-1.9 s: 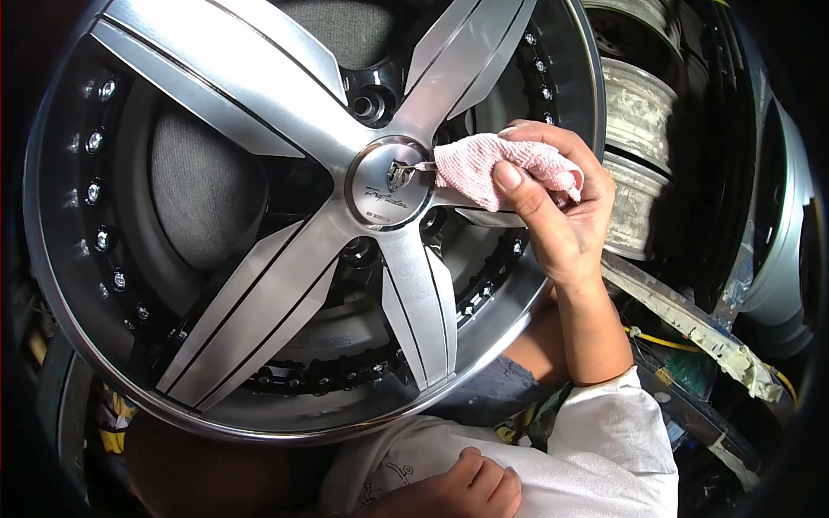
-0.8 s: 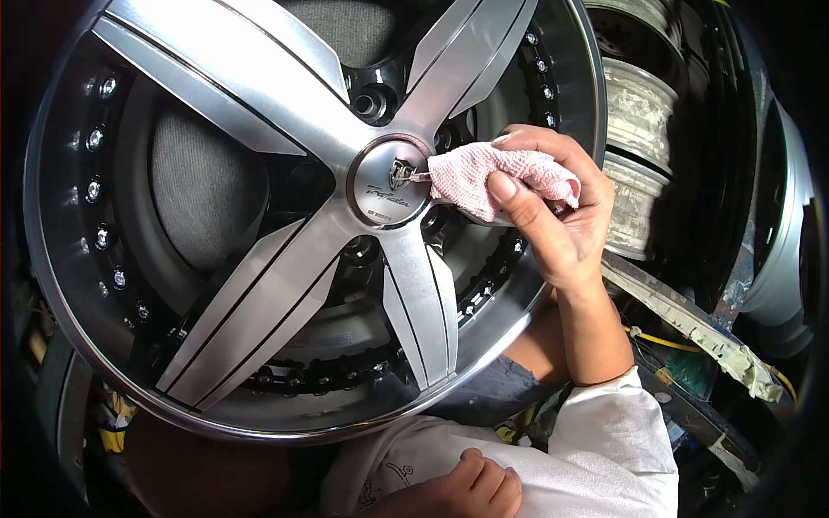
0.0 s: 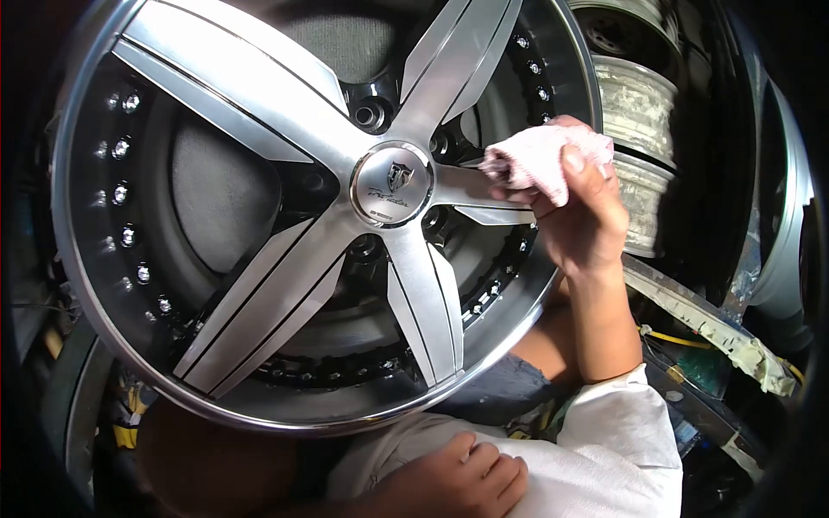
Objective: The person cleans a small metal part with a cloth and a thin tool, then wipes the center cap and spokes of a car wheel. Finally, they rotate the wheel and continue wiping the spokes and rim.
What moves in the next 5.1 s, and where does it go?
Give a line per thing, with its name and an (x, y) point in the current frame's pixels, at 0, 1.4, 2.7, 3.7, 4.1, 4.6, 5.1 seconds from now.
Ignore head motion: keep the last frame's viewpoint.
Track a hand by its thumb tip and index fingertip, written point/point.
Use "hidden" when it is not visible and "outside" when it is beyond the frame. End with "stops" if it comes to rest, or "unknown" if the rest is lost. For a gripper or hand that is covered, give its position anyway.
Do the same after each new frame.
thin tool wrapped in pink cloth: (541, 159) (517, 418) (651, 248) (627, 179) (517, 147) (494, 171) (489, 171)
left hand: (503, 500)/(509, 480) (553, 506)/(514, 507) unknown
right hand: (575, 156)/(544, 118) (537, 401)/(509, 413) (669, 239)/(661, 233) (655, 175)/(630, 151) (541, 133)/(516, 114) (505, 165)/(504, 138) (500, 169)/(502, 140)

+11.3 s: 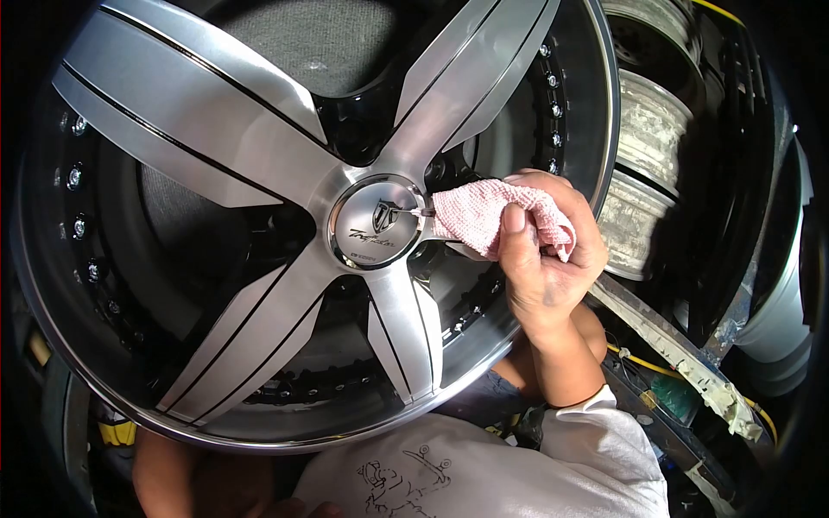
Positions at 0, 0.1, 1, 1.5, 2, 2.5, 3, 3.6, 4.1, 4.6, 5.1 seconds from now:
thin tool wrapped in pink cloth: (492, 215) (492, 215) (492, 218) (484, 229) (477, 229) (476, 229) (476, 230) (476, 231) (476, 232) (497, 222) (445, 407)
left hand: outside outside outside/(350, 516) outside outside outside outside/(340, 516) outside/(337, 514) outside/(333, 514) outside/(328, 514) outside/(354, 510)
right hand: (495, 209)/(515, 183) (496, 210)/(514, 184) (495, 211)/(516, 185) (490, 222)/(508, 192) (480, 223)/(501, 192) (478, 222)/(499, 192) unknown

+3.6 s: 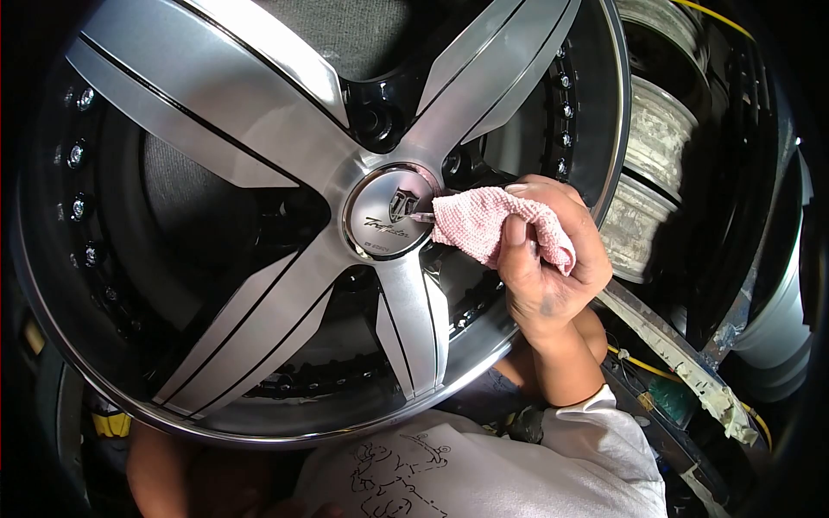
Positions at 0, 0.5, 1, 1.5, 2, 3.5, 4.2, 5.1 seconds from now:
thin tool wrapped in pink cloth: (494, 224) (494, 226) (516, 216) (459, 402) (452, 427) (690, 443) (613, 233) (482, 353)
left hand: outside/(346, 513) outside/(341, 513) outside/(337, 514) outside/(368, 510) (398, 505)/outside (387, 425)/(416, 378) (103, 470)/(58, 387) unknown
right hand: (493, 217)/(516, 188) (493, 219)/(516, 190) (530, 209)/(544, 179) (467, 387)/(454, 364) (469, 416)/(440, 415) (713, 419)/(701, 429) (639, 229)/(614, 223) (513, 331)/(495, 338)

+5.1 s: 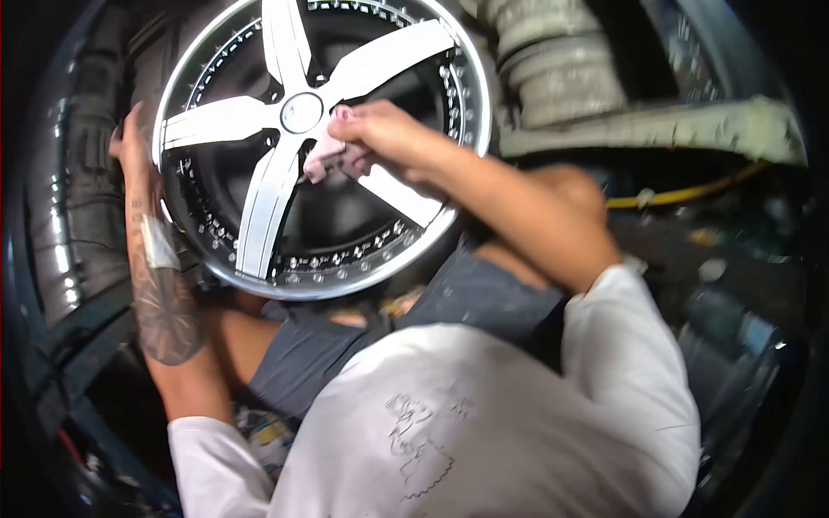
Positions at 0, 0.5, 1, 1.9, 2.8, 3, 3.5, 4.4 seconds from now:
silver and black five-spoke car wheel: (302, 113) (302, 113) (297, 115) (273, 121) (282, 121) (284, 124) (297, 120) (300, 105)
thin tool wrapped in pink cloth: (334, 149) (370, 124) (334, 171) (343, 65) (343, 119) (334, 122) (354, 83) (349, 69)
left hand: (136, 107)/(134, 115) (121, 208)/(108, 212) (124, 187)/(166, 171) (72, 212)/(65, 222) (128, 220)/(152, 211) (122, 199)/(153, 190) (139, 132)/(158, 128) (174, 100)/(167, 88)
right hand: (338, 126)/(339, 139) (371, 106)/(361, 120) (330, 153)/(331, 165) (346, 46)/(341, 57) (335, 107)/(340, 115) (329, 113)/(334, 121) (357, 63)/(355, 78) (362, 65)/(346, 61)

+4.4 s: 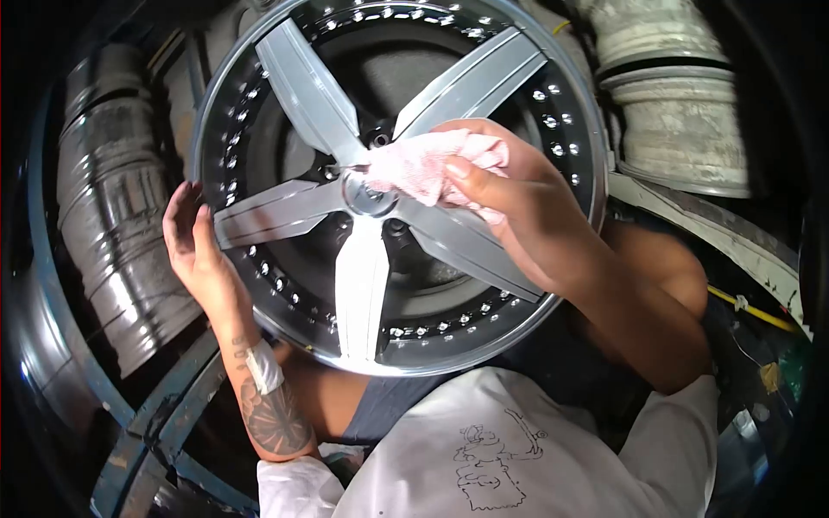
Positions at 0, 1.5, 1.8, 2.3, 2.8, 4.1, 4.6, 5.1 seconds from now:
silver and black five-spoke car wheel: (370, 189) (347, 221) (366, 181) (374, 181) (382, 178) hidden (367, 199) (371, 228)
thin tool wrapped in pink cloth: (434, 166) (403, 259) (629, 169) (587, 171) (518, 164) hidden hidden hidden
left hand: (200, 206)/(186, 185) (130, 267)/(126, 232) (165, 261)/(159, 232) (172, 268)/(174, 253) (166, 290)/(186, 312) unknown
right hand: (455, 166)/(427, 144) (394, 238)/(392, 245) (657, 143)/(569, 134) (608, 139)/(534, 142) (539, 130)/(480, 135) unknown

